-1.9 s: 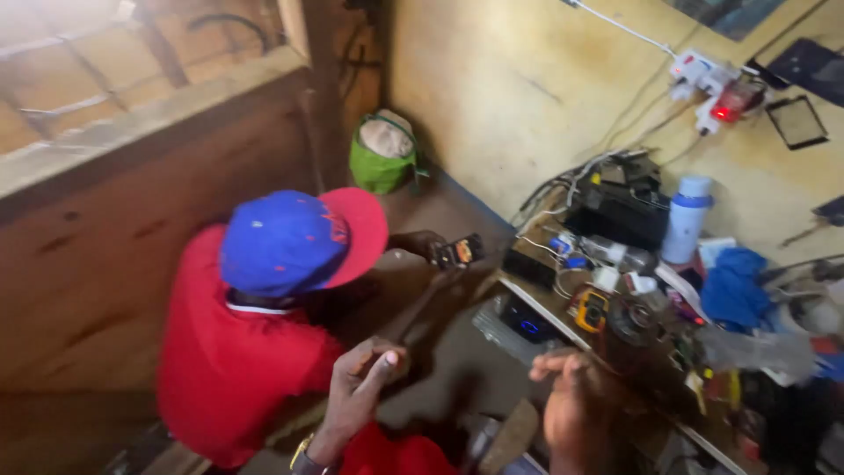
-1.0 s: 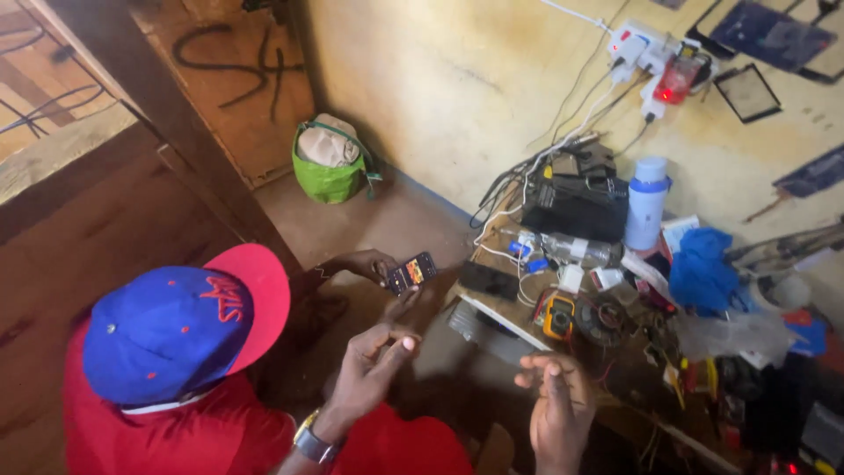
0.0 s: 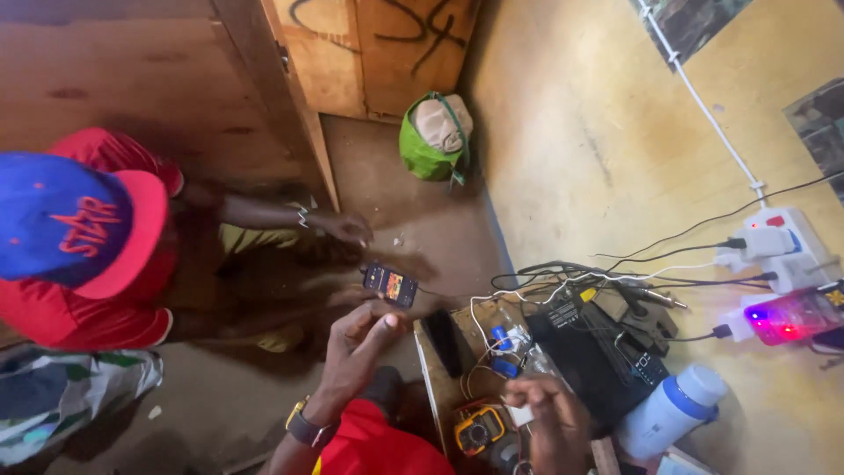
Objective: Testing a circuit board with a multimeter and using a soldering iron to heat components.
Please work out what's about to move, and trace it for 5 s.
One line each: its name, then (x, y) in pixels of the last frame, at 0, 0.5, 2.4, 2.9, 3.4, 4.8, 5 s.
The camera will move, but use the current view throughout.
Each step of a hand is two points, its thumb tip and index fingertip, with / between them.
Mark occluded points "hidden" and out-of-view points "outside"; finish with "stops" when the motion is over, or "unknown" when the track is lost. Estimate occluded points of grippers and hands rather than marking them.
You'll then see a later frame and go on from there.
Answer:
left hand: (396, 316)/(404, 327) (483, 292)/(480, 308) outside outside outside outside outside/(470, 471)
right hand: (536, 391)/(515, 387) (544, 386)/(525, 368) outside outside outside outside outside

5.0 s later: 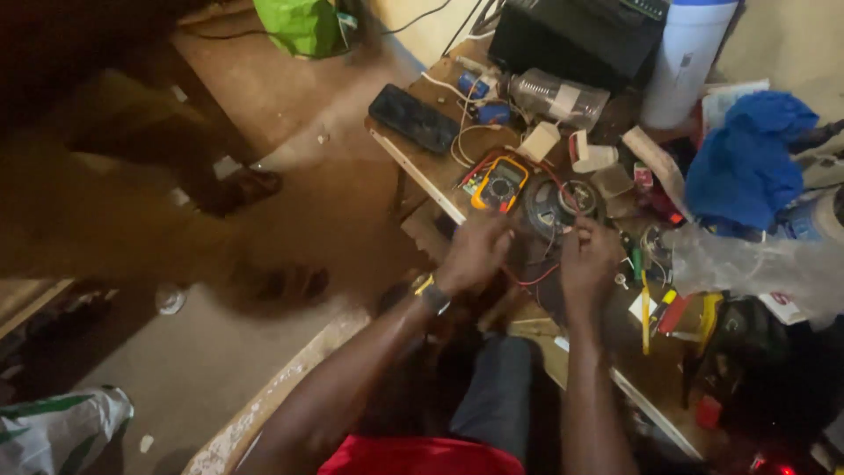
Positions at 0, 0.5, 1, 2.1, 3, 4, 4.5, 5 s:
red test probe: (571, 198) hidden hidden (502, 263) (514, 260) (536, 278) (580, 260) (577, 259)
left hand: (512, 234)/(515, 220) (504, 206)/(504, 201) (501, 200)/(499, 201) (496, 281)/(496, 274) (484, 268)/(498, 249) (541, 293)/(549, 257) (528, 213)/(535, 212) (536, 223)/(544, 220)
right hand: (567, 230)/(575, 224) (546, 180)/(562, 179) (564, 184)/(568, 181) (509, 272)/(510, 255) (507, 286)/(509, 262) (518, 299)/(527, 276) (570, 251)/(573, 251) (571, 248)/(574, 237)

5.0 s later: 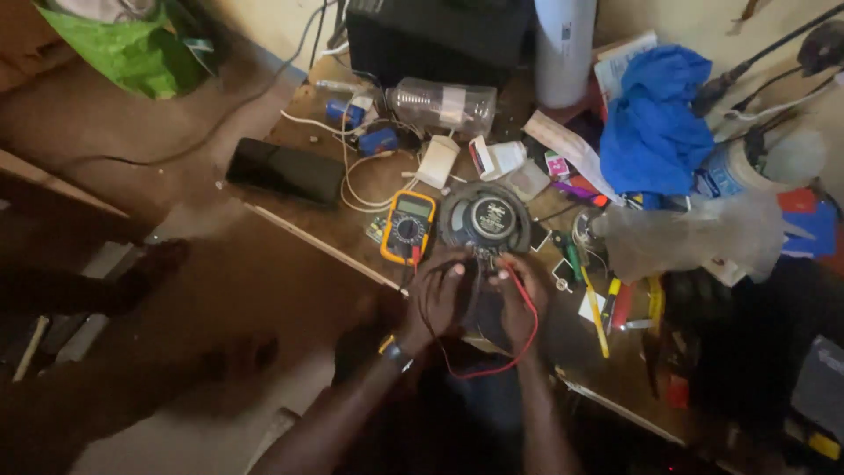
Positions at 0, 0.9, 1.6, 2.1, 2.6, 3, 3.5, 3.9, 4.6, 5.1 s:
red test probe: (514, 278) (459, 333) (442, 335) (361, 264) (380, 205) (289, 194) (275, 220) (292, 239) (319, 242) (342, 244)
black test probe: (442, 280) hidden hidden hidden hidden hidden (281, 228) (302, 245) hidden hidden
left hand: (458, 262)/(467, 253) (453, 338)/(461, 314) (435, 360)/(436, 359) (355, 293)/(368, 286) (381, 245)/(393, 225) (324, 221)/(322, 204) (311, 222)/(310, 212) (341, 250)/(314, 223) (343, 240)/(329, 230) (353, 248)/(355, 238)
right hand: (505, 270)/(506, 254) (472, 323)/(466, 295) (460, 371)/(473, 336) (469, 380)/(453, 371) (472, 181)/(478, 176) (447, 172)/(452, 153) (450, 169)/(441, 154) (440, 163)/(436, 161) (428, 184)/(432, 152) (434, 193)/(434, 188)

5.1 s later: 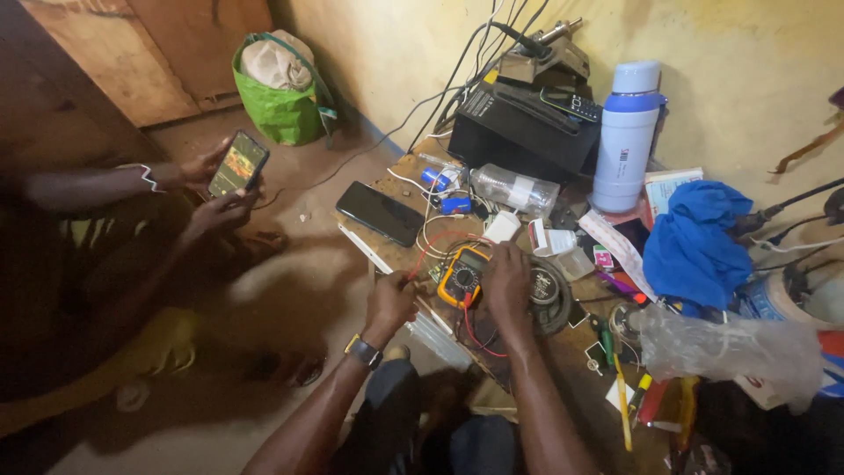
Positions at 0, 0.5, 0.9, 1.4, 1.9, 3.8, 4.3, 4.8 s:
yellow digital multimeter: (463, 277) (466, 272) (481, 287) (390, 344) (291, 452) outside outside (80, 204)
red test probe: (406, 280) (389, 272) (393, 259) (398, 349) hidden hidden hidden hidden
left hand: (415, 285)/(418, 278) (415, 275)/(402, 265) (410, 270)/(413, 265) (381, 332)/(397, 313) outside/(275, 454) outside outside unknown
right hand: (492, 256)/(493, 252) (446, 287)/(481, 261) (453, 309)/(500, 282) (417, 388)/(422, 358) (331, 447)/(323, 382) unknown

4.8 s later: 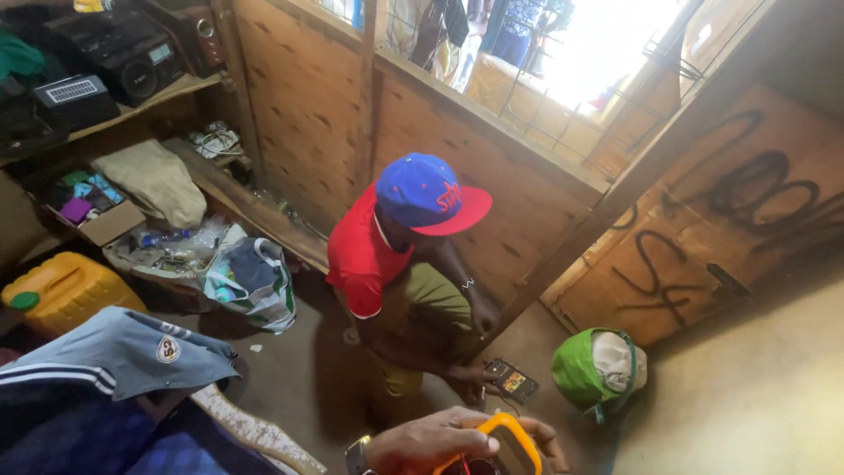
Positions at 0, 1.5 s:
yellow digital multimeter: (493, 455) (473, 379)
left hand: (499, 450)/(540, 431) (471, 347)/(488, 351)
right hand: (535, 449)/(518, 427) (483, 362)/(465, 335)

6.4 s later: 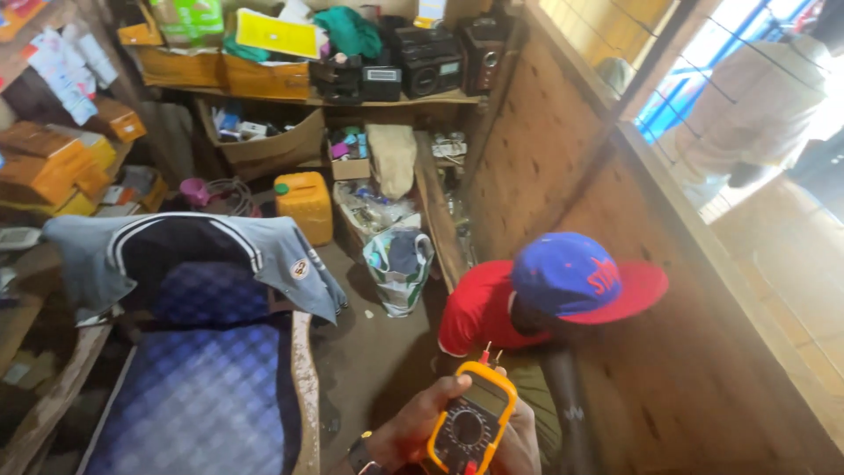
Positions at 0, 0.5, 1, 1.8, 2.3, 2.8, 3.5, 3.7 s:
yellow digital multimeter: (471, 421) (452, 402) (432, 389) (397, 395) (408, 408) outside outside outside
red test probe: (484, 359) (520, 367) (484, 356) hidden hidden hidden hidden hidden
black test probe: (496, 362) (529, 372) (500, 361) hidden hidden hidden hidden hidden
left hand: (469, 378)/(500, 381) (442, 359)/(489, 374) (422, 345)/(458, 372) (401, 350)/(429, 382) (421, 367)/(435, 407) (412, 452)/outside outside (359, 466)/outside
right hand: (494, 380)/(463, 387) (507, 385)/(502, 386) (489, 378)/(481, 372) (424, 401)/(440, 380) (433, 446)/(423, 444) outside outside outside

